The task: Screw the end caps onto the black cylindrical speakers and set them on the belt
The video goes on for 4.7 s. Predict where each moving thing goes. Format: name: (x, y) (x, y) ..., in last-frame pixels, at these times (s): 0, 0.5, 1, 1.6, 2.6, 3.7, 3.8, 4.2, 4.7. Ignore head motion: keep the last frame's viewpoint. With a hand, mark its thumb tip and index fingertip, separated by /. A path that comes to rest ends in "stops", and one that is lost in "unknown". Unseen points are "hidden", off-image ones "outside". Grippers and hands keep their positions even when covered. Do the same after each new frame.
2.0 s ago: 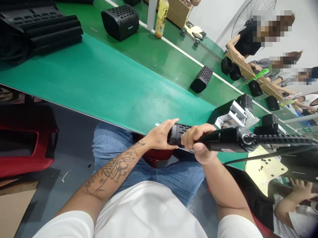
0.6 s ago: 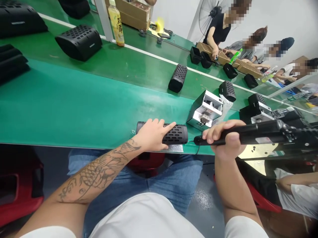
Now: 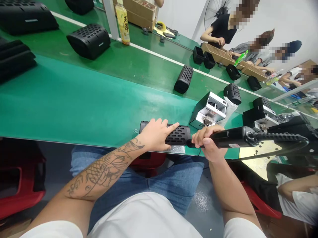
black electric screwdriver: (226, 139) (222, 140) (235, 110) (221, 145) (201, 139) (226, 144) (201, 144) (176, 136) (175, 142)
left hand: (170, 146)/(177, 124) (171, 146)/(177, 125) (170, 145)/(172, 123) (155, 149)/(152, 121) (156, 149)/(153, 120) (157, 151)/(155, 123) (158, 151)/(156, 123) (160, 151)/(158, 123) (159, 150)/(158, 123)
right hand: (202, 138)/(206, 140) (196, 143)/(203, 143) (227, 99)/(228, 108) (210, 157)/(200, 141) (175, 155)/(181, 145) (210, 162)/(195, 134) (177, 167)/(173, 137) (147, 152)/(159, 138) (144, 161)/(157, 147)

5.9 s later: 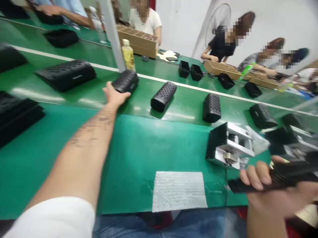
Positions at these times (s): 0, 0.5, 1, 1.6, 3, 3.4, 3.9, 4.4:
black electric screwdriver: (276, 177) (276, 164) (288, 165) outside outside outside (284, 170) outside
black cylindrical speaker: (125, 82) (134, 143) (189, 212) (189, 209) (189, 217) (188, 215) (188, 213) (188, 225)
left hand: (131, 94)/(109, 84) (126, 159)/(111, 140) (162, 203)/(167, 180) (164, 204)/(164, 178) (166, 210)/(167, 182) (167, 208)/(165, 183) stops
right hand: outside/(275, 159) (285, 168)/(260, 152) (309, 175)/(270, 152) outside outside outside/(276, 222) (298, 172)/(269, 155) unknown

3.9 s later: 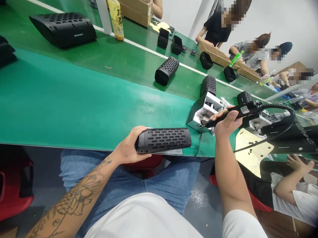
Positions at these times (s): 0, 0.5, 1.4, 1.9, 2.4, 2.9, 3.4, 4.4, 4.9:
black electric screwdriver: (234, 115) (224, 149) (203, 148) (230, 110) (236, 142) (174, 146) (163, 143) (238, 108) (248, 124)
left hand: (149, 153)/(147, 129) (151, 153)/(149, 129) (151, 154)/(149, 129) (150, 153)/(147, 129) (152, 153)/(149, 128) (154, 154)/(152, 129) (156, 153)/(154, 129) (163, 176)/(173, 174) (166, 147)/(171, 125)
right hand: (239, 110)/(229, 109) (224, 169)/(201, 139) (182, 167)/(179, 149) (233, 101)/(227, 105) (243, 152)/(213, 126) (147, 165)/(154, 143) (134, 170)/(146, 147) (232, 97)/(229, 104) (242, 117)/(233, 116)

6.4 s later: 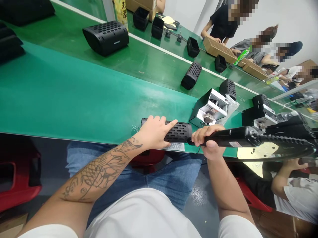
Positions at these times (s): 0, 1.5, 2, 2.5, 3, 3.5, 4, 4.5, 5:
black electric screwdriver: (226, 138) (245, 162) (245, 172) (237, 174) (228, 161) (212, 140) (206, 142) (236, 123) (240, 112)
left hand: (169, 143)/(175, 122) (169, 145)/(176, 144) (169, 144)/(170, 148) (169, 146)/(170, 149) (160, 147)/(172, 132) (157, 145)/(170, 132) (157, 145)/(170, 132) (156, 143)/(165, 132) (153, 147)/(149, 119)
right hand: (207, 144)/(206, 139) (246, 175)/(231, 144) (245, 195)/(233, 153) (240, 198)/(226, 156) (209, 171)/(201, 142) (191, 142)/(191, 137) (181, 149)/(187, 144) (217, 113)/(218, 115) (231, 102)/(232, 107)

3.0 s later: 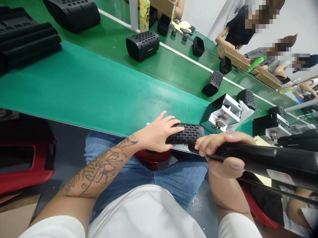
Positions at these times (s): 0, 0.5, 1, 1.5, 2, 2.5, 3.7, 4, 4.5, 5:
black electric screwdriver: (258, 159) (235, 140) (229, 142) (256, 128) (256, 118) (221, 137) (261, 130) (260, 115) (256, 125) (277, 131)
black cylindrical speaker: (179, 134) (180, 133) (181, 134) (182, 132) (181, 133) (175, 134) (174, 128) (184, 76) (200, 77) (200, 77)
black cylindrical speaker: (143, 46) (143, 46) (143, 46) (143, 46) (143, 46) (143, 46) (143, 46) (143, 46) (169, 40) (169, 60)
left hand: (171, 145)/(184, 132) (169, 143)/(182, 131) (168, 143)/(182, 132) (168, 141)/(177, 131) (163, 145)/(163, 117) (166, 146)/(168, 120) (160, 138)/(161, 116) (174, 93)/(165, 73) (176, 70)/(168, 53) (156, 72)/(141, 62)
right hand: (236, 166)/(229, 140) (212, 141)/(210, 136) (203, 146)/(206, 142) (237, 117)/(235, 119) (248, 108)/(248, 113) (200, 153)/(193, 128) (230, 124)/(223, 117) (250, 102)/(249, 109) (241, 119)/(246, 119) (264, 119)/(260, 121)

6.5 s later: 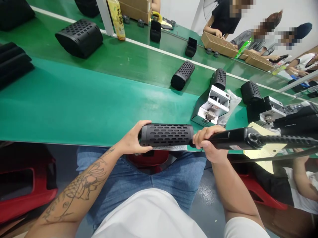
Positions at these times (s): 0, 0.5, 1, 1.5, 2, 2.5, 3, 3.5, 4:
black electric screwdriver: (229, 139) (250, 103) (262, 119) (216, 133) (214, 139) (246, 106) (253, 112) (189, 140) (181, 137)
left hand: (150, 146)/(151, 122) (154, 147)/(152, 123) (155, 150)/(153, 121) (158, 149)/(156, 121) (158, 150)/(156, 123) (156, 149)/(153, 123) (157, 148)/(154, 122) (161, 149)/(157, 121) (162, 148)/(157, 121)
right hand: (199, 143)/(206, 140) (241, 92)/(240, 100) (251, 117)/(240, 111) (193, 140)/(195, 133) (179, 145)/(187, 141) (224, 99)/(226, 103) (239, 103)/(238, 106) (157, 155)/(166, 135) (146, 152)/(160, 137)

